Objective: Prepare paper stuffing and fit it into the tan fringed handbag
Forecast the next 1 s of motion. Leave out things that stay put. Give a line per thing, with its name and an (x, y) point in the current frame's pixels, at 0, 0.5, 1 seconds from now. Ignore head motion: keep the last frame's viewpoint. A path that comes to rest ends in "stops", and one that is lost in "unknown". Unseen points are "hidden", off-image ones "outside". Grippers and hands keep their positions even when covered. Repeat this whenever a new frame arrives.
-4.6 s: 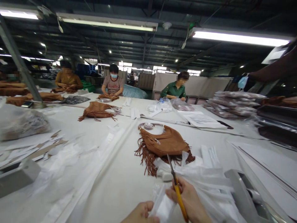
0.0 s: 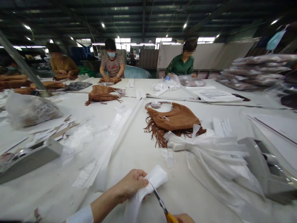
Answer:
folded white paper strips: (145, 189) (142, 188) (138, 195)

